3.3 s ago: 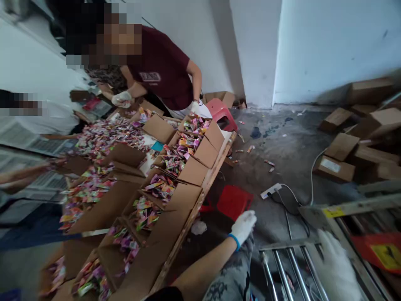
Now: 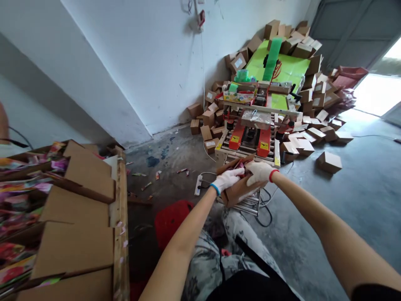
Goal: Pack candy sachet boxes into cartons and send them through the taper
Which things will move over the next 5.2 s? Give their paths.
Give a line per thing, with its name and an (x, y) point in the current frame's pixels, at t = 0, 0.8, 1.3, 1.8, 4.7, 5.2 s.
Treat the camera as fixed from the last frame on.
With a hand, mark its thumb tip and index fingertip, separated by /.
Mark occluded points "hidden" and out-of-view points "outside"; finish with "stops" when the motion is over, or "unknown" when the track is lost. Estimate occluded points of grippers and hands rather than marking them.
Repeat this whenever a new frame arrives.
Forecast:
cardboard carton of candy sachets: (239, 182) (247, 183) (249, 185) (249, 184) hidden hidden
left hand: (239, 176)/(243, 170) (232, 178)/(234, 173) (239, 171)/(241, 165) (245, 184)/(244, 175) (284, 193)/(277, 175) (258, 198)/(254, 182)
right hand: (247, 185)/(247, 174) (238, 173)/(239, 173) (243, 172)/(252, 161) (255, 172)/(260, 164) (280, 177)/(276, 177) (259, 195)/(262, 187)

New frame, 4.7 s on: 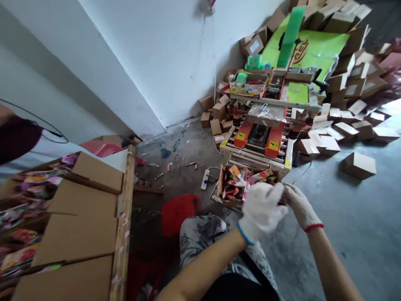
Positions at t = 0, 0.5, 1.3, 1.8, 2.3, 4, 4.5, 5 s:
cardboard carton of candy sachets: hidden hidden hidden (108, 149) (108, 149) (103, 143) (172, 144) (253, 191)
left hand: (283, 209)/(277, 187) (255, 208)/(253, 188) (243, 175)/(246, 160) (235, 180)/(235, 180) (243, 193)/(244, 181) (78, 138)/(68, 139) (210, 166)/(208, 168) (294, 209)/(286, 195)
right hand: (284, 186)/(280, 184) (256, 205)/(262, 195) (256, 190)/(259, 186) (239, 184)/(241, 185) (261, 178)/(267, 170) unknown

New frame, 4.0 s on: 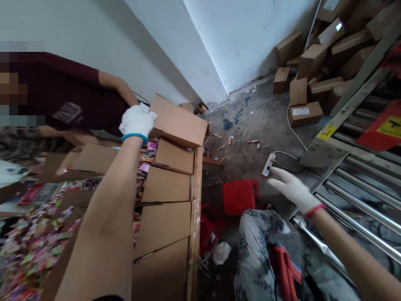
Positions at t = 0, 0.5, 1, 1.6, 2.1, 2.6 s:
cardboard carton of candy sachets: (175, 123) hidden hidden outside outside outside
left hand: (155, 118)/(148, 118) outside/(368, 255) unknown

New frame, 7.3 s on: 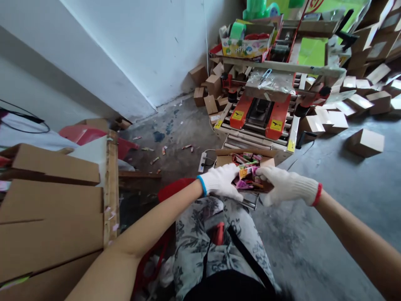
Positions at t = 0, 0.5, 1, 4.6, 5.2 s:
cardboard carton of candy sachets: (50, 166) (50, 166) (50, 166) (246, 181) (246, 175)
left hand: (243, 199)/(243, 174) (241, 166)/(228, 153) (233, 160)/(220, 147) (248, 184)/(244, 185) (221, 160)/(230, 153)
right hand: (262, 197)/(256, 175) (247, 168)/(252, 165) (240, 161)/(244, 160) (256, 187)/(253, 184) (234, 166)/(232, 164)

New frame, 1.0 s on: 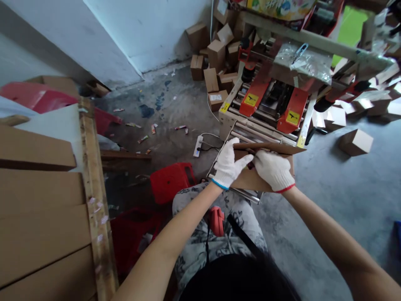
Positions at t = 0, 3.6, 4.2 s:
cardboard carton of candy sachets: (34, 148) (257, 177) (256, 171)
left hand: (250, 156)/(235, 139) (264, 184)/(256, 183) (239, 155)/(248, 148)
right hand: (255, 157)/(257, 155) (273, 187)/(268, 183) (248, 161)/(244, 159)

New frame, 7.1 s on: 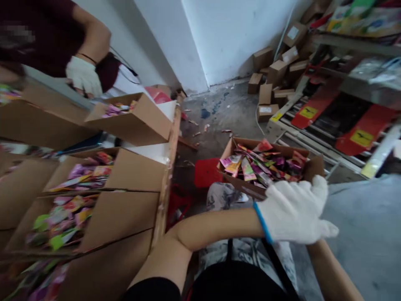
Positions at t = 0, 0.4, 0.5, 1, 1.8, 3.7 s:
cardboard carton of candy sachets: (269, 170) (343, 198) (324, 188) (317, 182) (314, 178) hidden
left hand: (339, 224)/(319, 187) (359, 241)/(356, 218) (316, 219)/(303, 181) (309, 189)/(299, 177) (301, 172)/(291, 147) unknown

